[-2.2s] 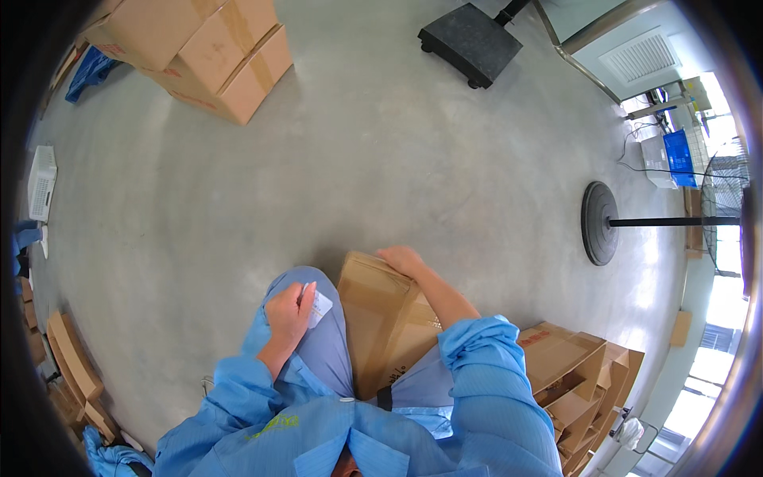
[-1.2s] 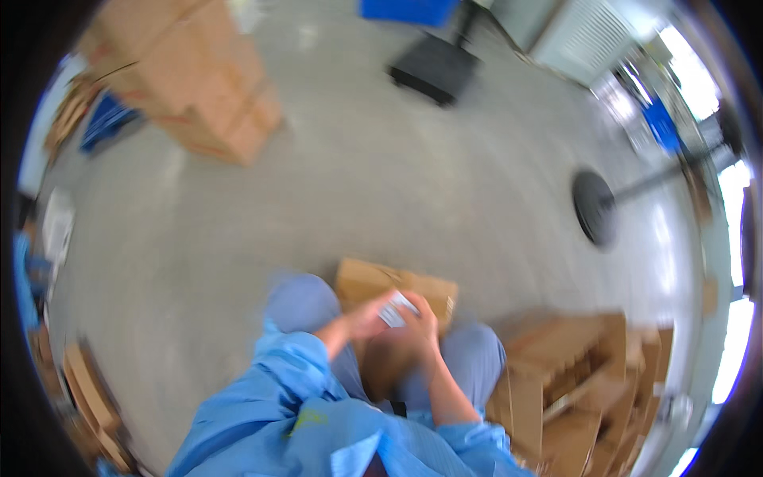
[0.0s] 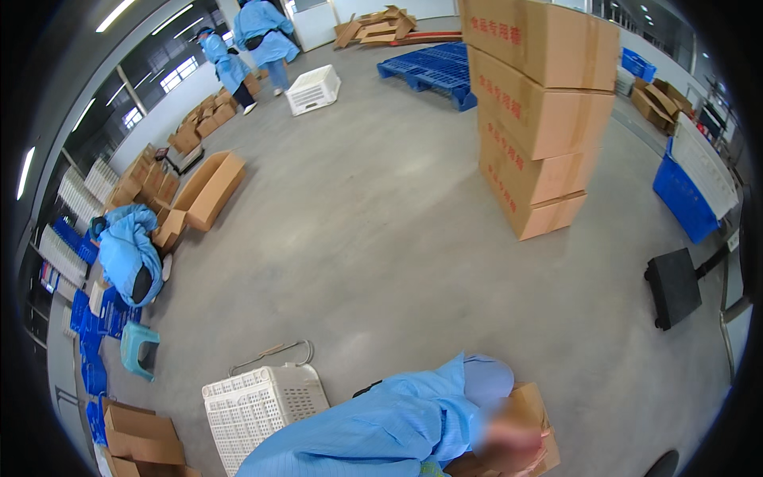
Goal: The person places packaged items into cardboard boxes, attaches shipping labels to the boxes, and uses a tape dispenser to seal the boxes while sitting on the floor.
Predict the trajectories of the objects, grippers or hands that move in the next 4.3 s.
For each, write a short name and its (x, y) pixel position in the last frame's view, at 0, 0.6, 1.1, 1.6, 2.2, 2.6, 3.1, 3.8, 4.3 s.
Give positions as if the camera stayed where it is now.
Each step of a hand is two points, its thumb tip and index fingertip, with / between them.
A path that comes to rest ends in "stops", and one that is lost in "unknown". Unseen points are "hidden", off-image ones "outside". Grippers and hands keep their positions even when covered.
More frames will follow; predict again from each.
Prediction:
stack of white paper labels: hidden hidden (501, 429) (502, 419) (502, 420) (498, 426) (516, 351) (524, 422) outside
single white printed label: hidden hidden hidden hidden hidden (543, 437) (545, 443) (559, 449) (560, 469)
left hand: (553, 429)/(535, 452) (553, 427)/(541, 447) (542, 418)/(528, 441) (539, 406)/(530, 431) (545, 409)/(538, 434) (544, 418)/(531, 442) (532, 356)/(531, 352) (540, 425)/(545, 417) (538, 429)/(537, 430)
right hand: (528, 441)/(540, 442) (535, 448)/(545, 443) (527, 438)/(535, 438) (528, 436)/(538, 435) (529, 435)/(531, 436) (548, 445)/(543, 444) (548, 447)/(545, 445) (553, 457)/(549, 453) outside

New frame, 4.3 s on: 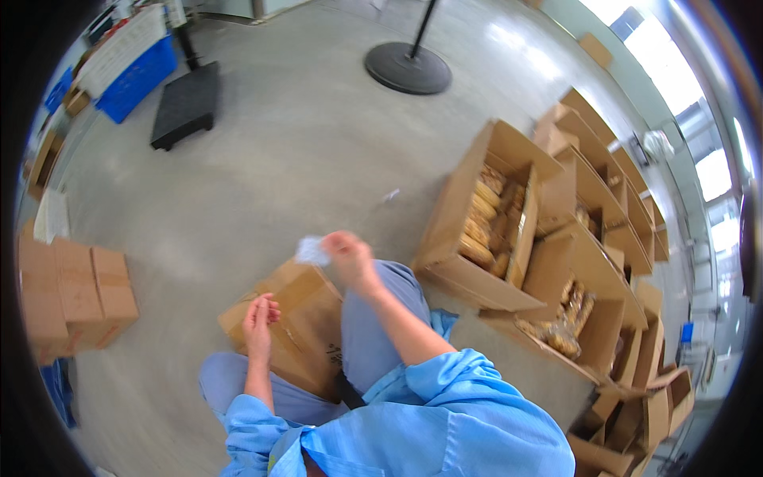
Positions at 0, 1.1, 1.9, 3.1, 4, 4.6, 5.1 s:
stack of white paper labels: (390, 196) (402, 180) stops
single white printed label: (312, 250) (262, 337) (232, 323) (254, 318) (220, 330) stops
blue tape dispenser: hidden (477, 381) (484, 362) (282, 309) (275, 321) (275, 322) (269, 324)
left hand: (262, 302)/(270, 295) (255, 316)/(258, 321) (226, 296)/(227, 285) (257, 292)/(255, 292) (238, 295)/(246, 301) stops
right hand: (330, 244)/(329, 243) (474, 400)/(482, 398) (484, 361)/(492, 360) (286, 327)/(292, 319) (279, 338)/(283, 326) (280, 339)/(285, 327) (276, 340)/(285, 335)

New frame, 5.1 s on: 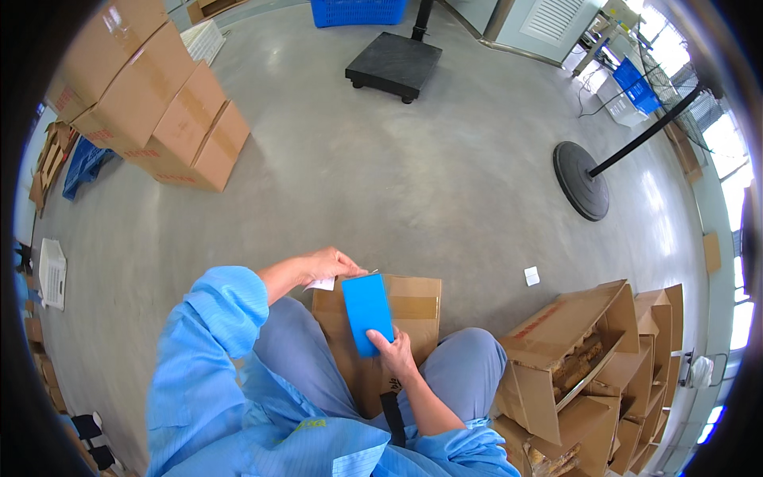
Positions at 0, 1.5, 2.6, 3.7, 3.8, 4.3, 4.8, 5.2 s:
single white printed label: (321, 284) (358, 251) (345, 275) (341, 309) (345, 318) (347, 324) (352, 343) (351, 329)
blue tape dispenser: (368, 314) (374, 337) (374, 335) (374, 389) stops
left hand: (362, 275)/(362, 280) (380, 239)/(372, 244) (376, 267)/(371, 280) (381, 295)/(374, 291) (383, 310)/(374, 305) (380, 317)/(372, 316) (381, 339)/(373, 337) (393, 317)/(388, 316)
right hand: (368, 333)/(369, 331) (375, 339)/(372, 351) (376, 337)/(372, 347) (375, 391)/(366, 402) (374, 391)/(366, 401) (374, 393)/(369, 401) stops

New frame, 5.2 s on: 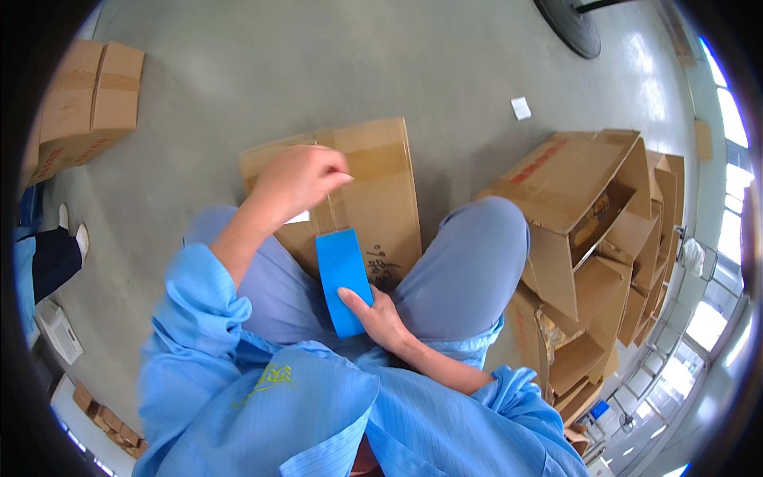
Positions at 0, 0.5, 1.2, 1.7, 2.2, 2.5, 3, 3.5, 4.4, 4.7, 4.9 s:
taped cardboard box with black handwriting: (342, 209) (353, 214) (350, 254) (337, 295) (344, 221) stops
single white printed label: (298, 217) hidden hidden hidden (325, 327) (321, 320) (320, 311) (314, 322) (331, 308) stops
blue tape dispenser: (343, 283) (332, 281) (331, 295) (336, 265) (346, 227) (354, 288) (378, 348) (368, 348) (362, 348) (365, 346) (370, 343)
left hand: (347, 184)/(340, 184) (400, 245)/(404, 224) (416, 237)/(413, 214) (321, 354)/(309, 358) (313, 303)/(318, 304) (310, 296)/(314, 293) (305, 287)/(306, 287) (308, 293)/(297, 294) (314, 277)/(285, 274) (311, 280)/(286, 274) (314, 285)/(290, 278)
right hand: (342, 292)/(348, 289) (326, 287)/(337, 297) (323, 287)/(336, 288) (328, 261)/(335, 243) (336, 220)/(347, 206) (348, 297)/(351, 277) (377, 359)/(376, 339) (363, 358)/(364, 338) (358, 358)/(359, 343) (361, 356)/(363, 342) (366, 352)/(369, 338)

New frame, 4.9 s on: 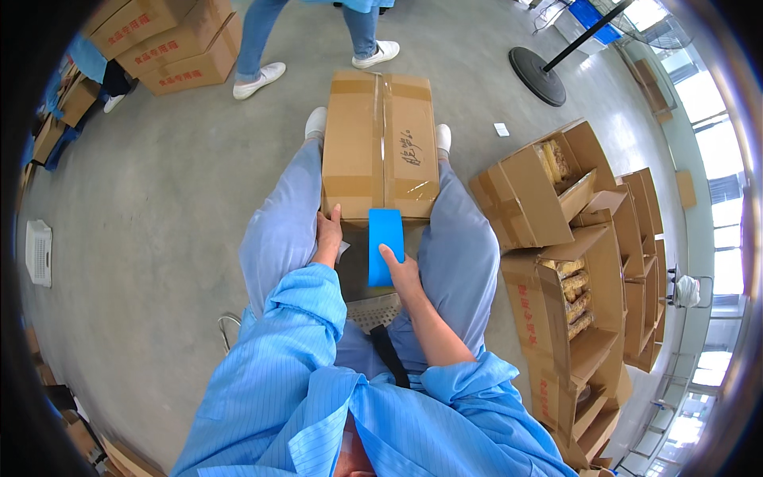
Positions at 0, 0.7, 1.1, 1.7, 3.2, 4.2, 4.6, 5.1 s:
single white printed label: (343, 248) (339, 250) (341, 253) hidden (345, 355) (359, 287) (368, 246) (342, 243)
blue tape dispenser: (385, 248) (383, 248) (386, 250) (383, 249) (379, 266) (370, 264) (380, 263) (386, 266)
left hand: (339, 206)/(315, 209) (339, 205)/(315, 208) (342, 207)/(319, 210) (353, 145)/(353, 147) (376, 310)/(375, 339) (314, 375)/(318, 371) (352, 245)/(359, 241) (339, 241)/(338, 241)
right hand: (382, 248)/(382, 253) (380, 248)/(381, 253) (382, 247)/(383, 254) (381, 252)/(380, 255) (376, 274)/(378, 276) (368, 272)/(371, 270) (377, 269)/(378, 270) (383, 273)/(381, 278)

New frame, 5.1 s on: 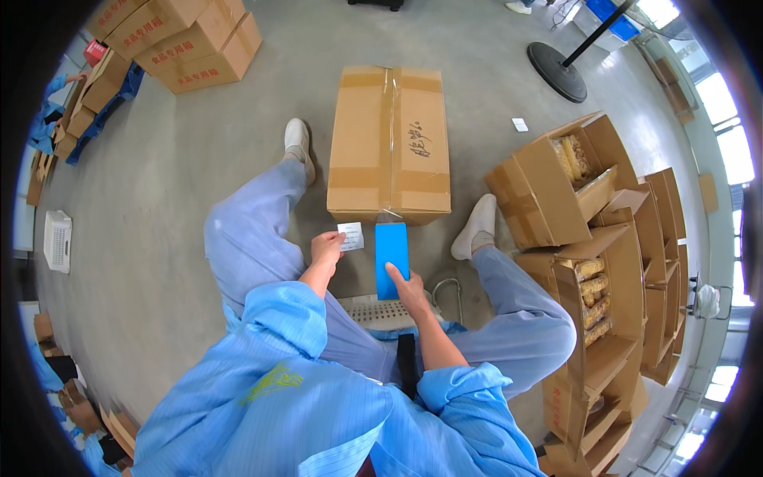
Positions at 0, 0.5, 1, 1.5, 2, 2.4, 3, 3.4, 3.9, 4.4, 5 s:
taped cardboard box with black handwriting: (390, 144) (390, 144) (390, 144) (390, 144) (390, 144) (390, 144) (390, 144) (386, 138) (389, 141) (391, 124) (399, 118)
single white printed label: (349, 236) (385, 236) (391, 246) (389, 245) (390, 242) (391, 238) (392, 238) (389, 234) (390, 236) (408, 206) (405, 206)
blue tape dispenser: (392, 260) (390, 282) (395, 296) (394, 297) (394, 297) (393, 296) (393, 297) (392, 294) (390, 294) (416, 257) (408, 257)
left hand: (346, 233)/(346, 234) (375, 234)/(378, 235) (381, 242)/(386, 245) (378, 241)/(383, 243) (379, 239)/(385, 241) (379, 235)/(385, 237) (355, 199)/(367, 227) (365, 191)/(379, 212) (370, 190)/(379, 210) (378, 166)/(389, 192) (380, 86)/(370, 94)
right hand: (388, 267)/(388, 272) (386, 287)/(388, 295) (389, 301)/(393, 310) (389, 302)/(393, 311) unknown

